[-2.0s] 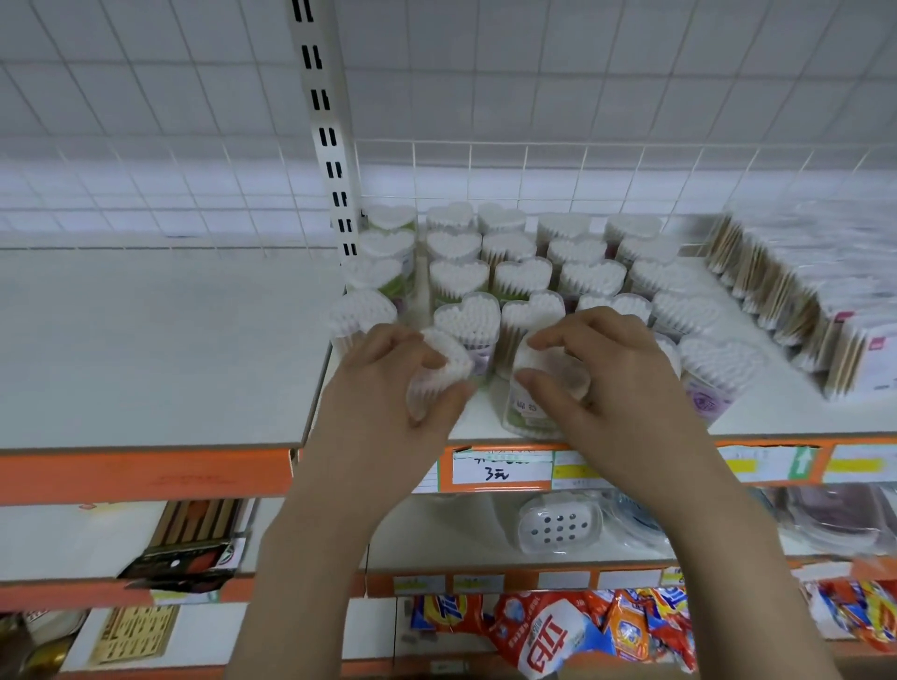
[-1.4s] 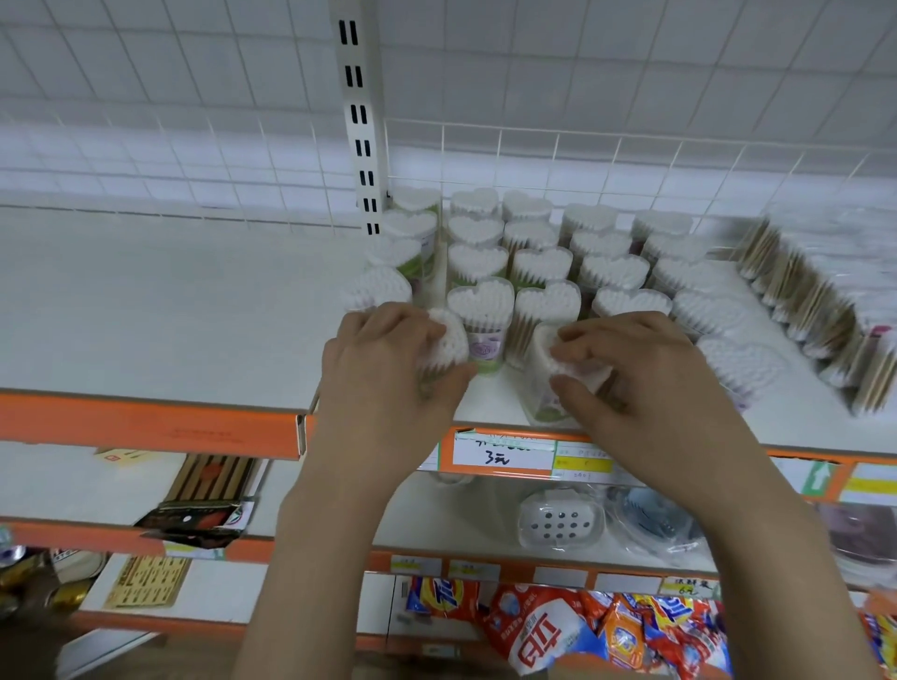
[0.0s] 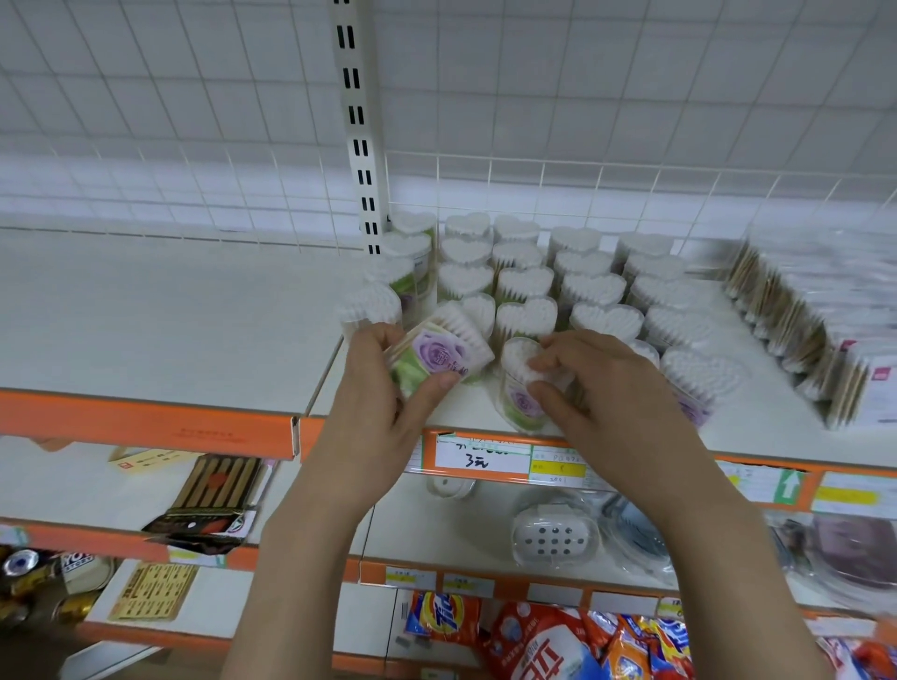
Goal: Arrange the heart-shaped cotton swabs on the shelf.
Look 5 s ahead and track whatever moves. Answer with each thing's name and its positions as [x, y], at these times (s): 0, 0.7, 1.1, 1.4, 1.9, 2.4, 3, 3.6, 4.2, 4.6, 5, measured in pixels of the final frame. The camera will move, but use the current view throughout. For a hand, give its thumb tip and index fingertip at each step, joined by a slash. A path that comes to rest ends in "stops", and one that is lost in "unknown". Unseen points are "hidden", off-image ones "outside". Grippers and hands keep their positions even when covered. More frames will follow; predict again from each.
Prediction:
heart-shaped cotton swab box: [439, 352] [449, 377] [452, 372] [452, 371] [456, 371] hidden hidden [456, 371] stops
heart-shaped cotton swab box: [524, 321] [524, 321] [524, 321] [524, 321] [524, 321] [524, 321] [524, 321] [524, 321] [523, 315] [522, 316] [530, 301]
left hand: [452, 376]/[417, 346] [474, 404]/[447, 334] [467, 402]/[442, 344] [455, 407]/[435, 343] [471, 408]/[428, 313] [504, 387]/[503, 336] [511, 389]/[509, 357] [483, 297]/[474, 284] [498, 325]/[486, 293] [492, 318]/[489, 285] [492, 306]/[488, 283]
right hand: [537, 390]/[533, 374] [537, 387]/[534, 370] [536, 387]/[532, 369] [537, 390]/[533, 370] [533, 385]/[529, 358] [633, 384]/[599, 345] [603, 387]/[600, 347] [538, 292]/[531, 269] [505, 298]/[514, 291] [502, 325]/[509, 291] [517, 304]/[519, 268]

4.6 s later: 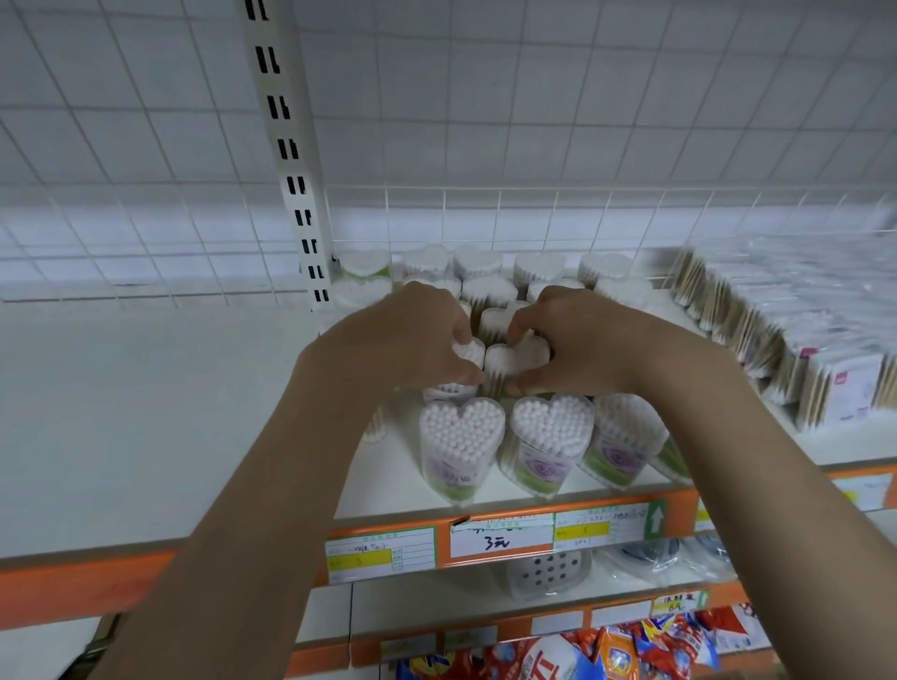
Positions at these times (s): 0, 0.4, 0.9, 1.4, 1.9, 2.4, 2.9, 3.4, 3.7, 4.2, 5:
heart-shaped cotton swab box: [516, 367] [528, 354] [553, 297] [552, 296] [542, 281] [537, 288] [532, 332] [520, 368] [520, 371] [519, 379] [517, 371]
left hand: [488, 377]/[472, 334] [487, 365]/[472, 333] [461, 354]/[453, 344] [459, 354]/[442, 368] [454, 358]/[436, 367] [453, 360]/[434, 366] [450, 356]/[436, 372] [476, 363]/[464, 329] [481, 367]/[464, 339] [484, 372]/[474, 333] [482, 366]/[470, 342]
right hand: [500, 384]/[497, 340] [519, 363]/[511, 319] [532, 270]/[526, 238] [536, 339]/[554, 220] [534, 332]/[555, 194] [530, 329]/[521, 247] [529, 349]/[502, 284] [512, 394]/[485, 333] [504, 380]/[481, 329] [493, 376]/[474, 350] [503, 365]/[490, 339]

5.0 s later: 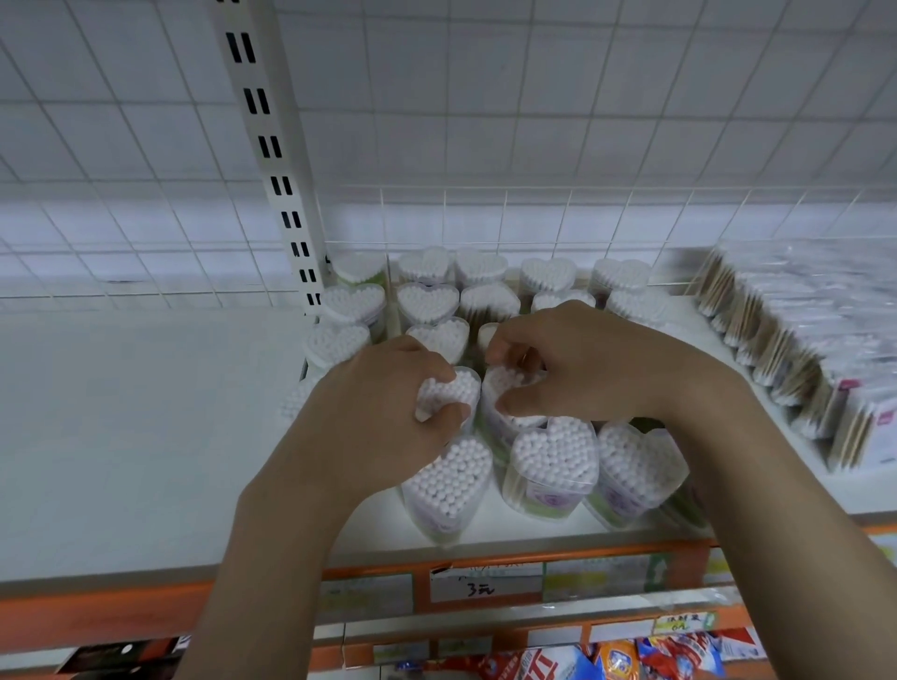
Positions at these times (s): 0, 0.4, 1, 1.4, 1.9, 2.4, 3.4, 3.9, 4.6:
heart-shaped cotton swab box: [440, 341] [440, 341] [440, 341] [440, 341] [440, 341] [440, 341] [440, 325] [456, 234] [437, 249]
heart-shaped cotton swab box: [489, 338] [489, 338] [489, 338] [489, 338] [489, 338] [489, 338] [513, 318] [556, 257] [557, 238]
left hand: [471, 399]/[461, 367] [474, 404]/[463, 368] [483, 409]/[467, 362] [484, 409]/[467, 360] [486, 405]/[467, 361] [451, 315]/[449, 293] [458, 316]/[461, 268] [483, 265]/[453, 167] [459, 292]/[431, 213]
right hand: [494, 399]/[483, 366] [511, 398]/[478, 365] [527, 456]/[504, 402] [529, 490]/[516, 432] [524, 473]/[522, 433] [517, 330]/[508, 318] [511, 313]/[506, 275] [528, 230]/[532, 199] [536, 277]/[544, 166]

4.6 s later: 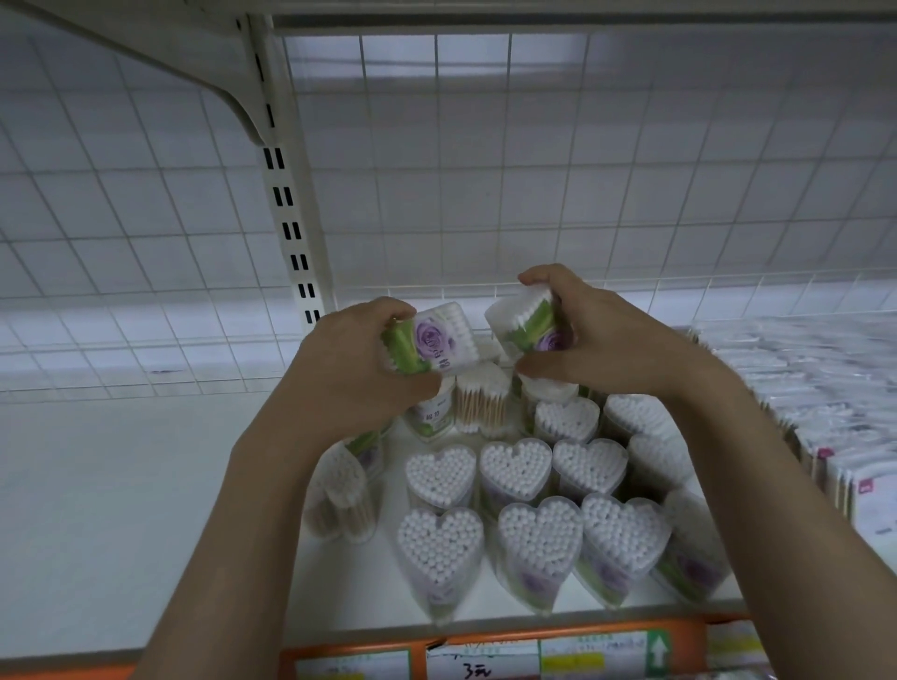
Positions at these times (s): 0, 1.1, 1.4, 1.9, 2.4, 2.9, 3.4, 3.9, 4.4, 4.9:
heart-shaped cotton swab box: [429, 341] [436, 375] [437, 393] [442, 411] [439, 417] [439, 421] [440, 422] [433, 430] stops
heart-shaped cotton swab box: [530, 328] [509, 364] [499, 387] [490, 414] [489, 414] [492, 420] [500, 426] stops
heart-shaped cotton swab box: [482, 397] [482, 397] [482, 397] [482, 397] [482, 397] [482, 397] [482, 397] [482, 397] [474, 372] [469, 373]
left hand: [446, 375]/[424, 312] [462, 403]/[446, 338] [452, 413]/[455, 347] [464, 426]/[438, 385] [468, 425]/[451, 392] [461, 421]/[446, 402] [464, 422]/[451, 404] [416, 356]/[430, 352] [435, 381]/[435, 363] [444, 384]/[437, 357]
right hand: [512, 360]/[514, 273] [494, 393]/[488, 338] [490, 400]/[467, 368] [476, 422]/[465, 402] [473, 435]/[466, 403] [483, 431]/[469, 404] [479, 415]/[470, 406] [493, 354]/[469, 351] [467, 377]/[479, 366] [467, 351]/[511, 350]

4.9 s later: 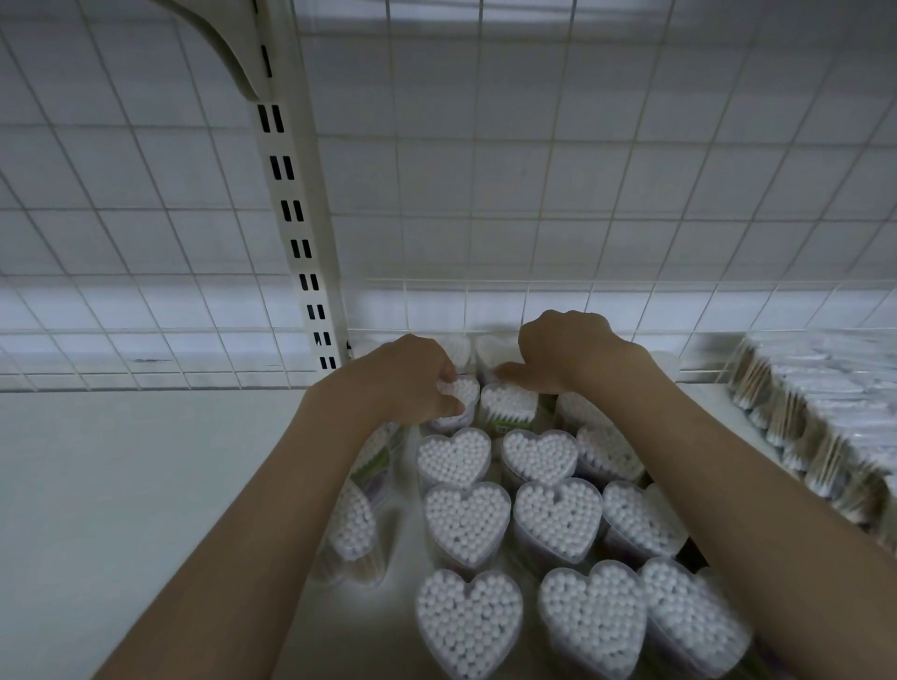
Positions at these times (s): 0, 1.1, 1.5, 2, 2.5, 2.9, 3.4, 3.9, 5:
heart-shaped cotton swab box: [509, 404] [554, 330] [536, 333] [521, 340] [523, 391] [520, 406] stops
left hand: [467, 399]/[458, 364] [473, 418]/[462, 370] [476, 421]/[461, 373] [476, 415]/[455, 391] [476, 403]/[464, 374] [474, 410]/[465, 374] [473, 395]/[454, 382] [470, 349]/[441, 330] [460, 381]/[464, 345]
right hand: [494, 360]/[547, 363] [526, 323]/[523, 281] [527, 379]/[527, 287] [527, 367]/[511, 301] [506, 394]/[496, 341] [497, 423]/[476, 386] [497, 358]/[487, 347] [483, 352]/[493, 330] [506, 378]/[497, 348]

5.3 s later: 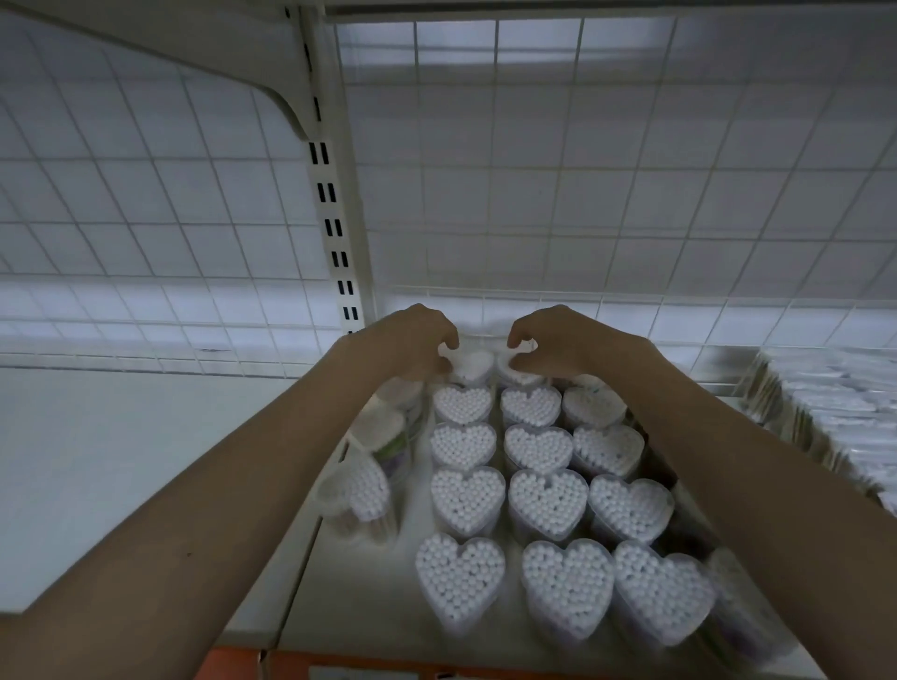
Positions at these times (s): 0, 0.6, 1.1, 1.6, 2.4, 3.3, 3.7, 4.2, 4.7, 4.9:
heart-shaped cotton swab box: [357, 498] [357, 498] [357, 498] [338, 505] [367, 522] [365, 511] stops
heart-shaped cotton swab box: [380, 439] [380, 439] [380, 439] [380, 439] [380, 439] [380, 439] [377, 442] [374, 387] [382, 378] [391, 378]
left hand: [453, 358]/[458, 335] [343, 419]/[342, 400] [340, 488]/[357, 443] [354, 511]/[360, 453] [357, 528]/[387, 484] [271, 467]/[295, 433] [269, 481]/[290, 450] [265, 481]/[288, 453] [287, 481]/[309, 452] [295, 477]/[318, 450]
right hand: [510, 356]/[504, 341] [426, 380]/[421, 377] [407, 455]/[402, 441] [410, 438]/[395, 420] [428, 439]/[409, 434] [356, 418]/[373, 398] [323, 450]/[360, 402] [360, 340]/[349, 341] [353, 389]/[374, 320] [361, 394]/[383, 329]

